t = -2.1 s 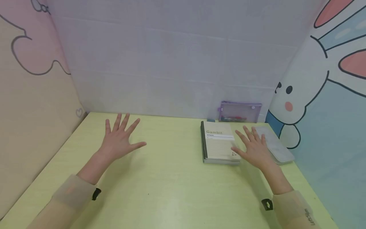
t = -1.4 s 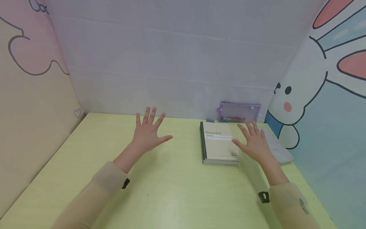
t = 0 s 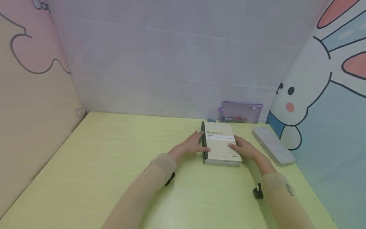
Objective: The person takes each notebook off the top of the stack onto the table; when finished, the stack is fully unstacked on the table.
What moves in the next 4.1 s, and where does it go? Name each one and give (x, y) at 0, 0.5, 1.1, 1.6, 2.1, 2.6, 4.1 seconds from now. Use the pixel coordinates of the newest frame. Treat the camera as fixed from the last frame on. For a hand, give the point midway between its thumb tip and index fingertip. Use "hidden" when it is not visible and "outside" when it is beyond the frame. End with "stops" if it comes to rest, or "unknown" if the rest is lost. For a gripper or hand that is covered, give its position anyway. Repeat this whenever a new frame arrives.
beige Gambit notebook: (221, 141) (220, 142) (219, 139) (211, 129) (199, 127) (187, 129) (181, 141)
left hand: (205, 140) (204, 142) (204, 139) (195, 129) (182, 122) (169, 125) (168, 138)
right hand: (230, 139) (230, 141) (228, 139) (225, 129) (214, 126) (199, 129) (194, 139)

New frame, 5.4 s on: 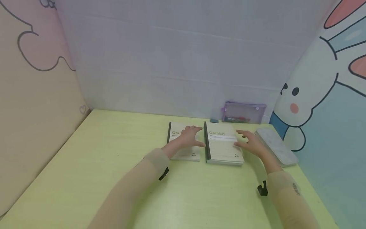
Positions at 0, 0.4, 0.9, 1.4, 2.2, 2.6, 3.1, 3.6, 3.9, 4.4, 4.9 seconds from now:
beige Gambit notebook: (223, 141) (223, 141) (223, 142) (222, 142) (222, 140) (219, 138) (214, 127) (201, 119) (189, 117) (169, 117) (153, 128)
left hand: (203, 136) (208, 139) (208, 140) (207, 142) (208, 140) (204, 136) (198, 126) (183, 116) (170, 114) (152, 115) (137, 124)
right hand: (234, 137) (233, 139) (232, 140) (231, 141) (230, 140) (231, 137) (228, 128) (216, 120) (205, 117) (185, 120) (166, 131)

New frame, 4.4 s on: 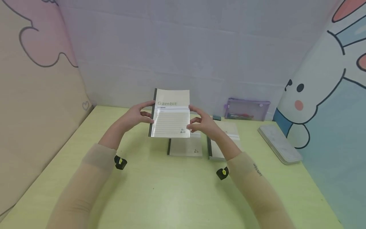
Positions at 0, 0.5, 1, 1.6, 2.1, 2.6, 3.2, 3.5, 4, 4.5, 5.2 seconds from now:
beige Gambit notebook: (170, 113) (155, 124) (148, 132) stops
left hand: (153, 111) (139, 120) (135, 129) (135, 131) (141, 124) (157, 117) (188, 125) (199, 131) (209, 138) (210, 137) unknown
right hand: (187, 116) (168, 127) (160, 136) (160, 138) (167, 131) (198, 122) (231, 128) (235, 132) (234, 138) (234, 139) (232, 140)

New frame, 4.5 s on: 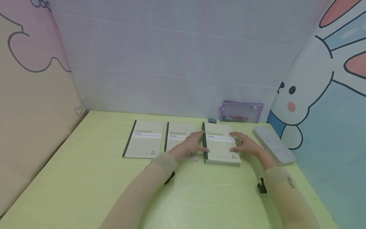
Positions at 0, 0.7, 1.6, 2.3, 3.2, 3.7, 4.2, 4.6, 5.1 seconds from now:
beige Gambit notebook: (221, 142) (220, 143) (219, 142) (217, 137) (192, 117) (168, 113) (146, 114) (133, 117) (121, 126)
right hand: (230, 141) (227, 142) (226, 142) (227, 134) (209, 118) (186, 117) (162, 122) (149, 125) (135, 136)

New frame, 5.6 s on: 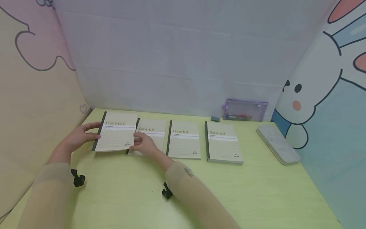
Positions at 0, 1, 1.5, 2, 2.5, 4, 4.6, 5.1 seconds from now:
beige Gambit notebook: (116, 131) (111, 136) stops
left hand: (100, 130) (96, 134) (105, 123) (132, 117) (166, 119) (208, 139) stops
right hand: (130, 141) (122, 146) (141, 138) (177, 124) (217, 127) (233, 143) stops

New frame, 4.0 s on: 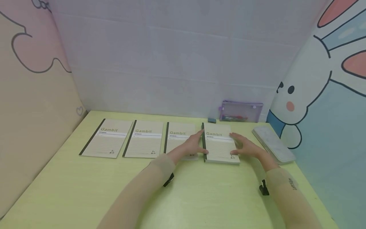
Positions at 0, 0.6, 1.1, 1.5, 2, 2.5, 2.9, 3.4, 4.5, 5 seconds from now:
beige Gambit notebook: (220, 142) (220, 142) (220, 143) (219, 143) (220, 142) (217, 138) (210, 132) (194, 128) (137, 142) (110, 160)
left hand: (205, 140) (207, 141) (205, 141) (204, 143) (205, 141) (202, 137) (194, 130) (176, 124) (117, 130) (95, 137)
right hand: (230, 143) (229, 144) (228, 145) (228, 146) (228, 145) (228, 139) (223, 133) (209, 130) (159, 142) (134, 158)

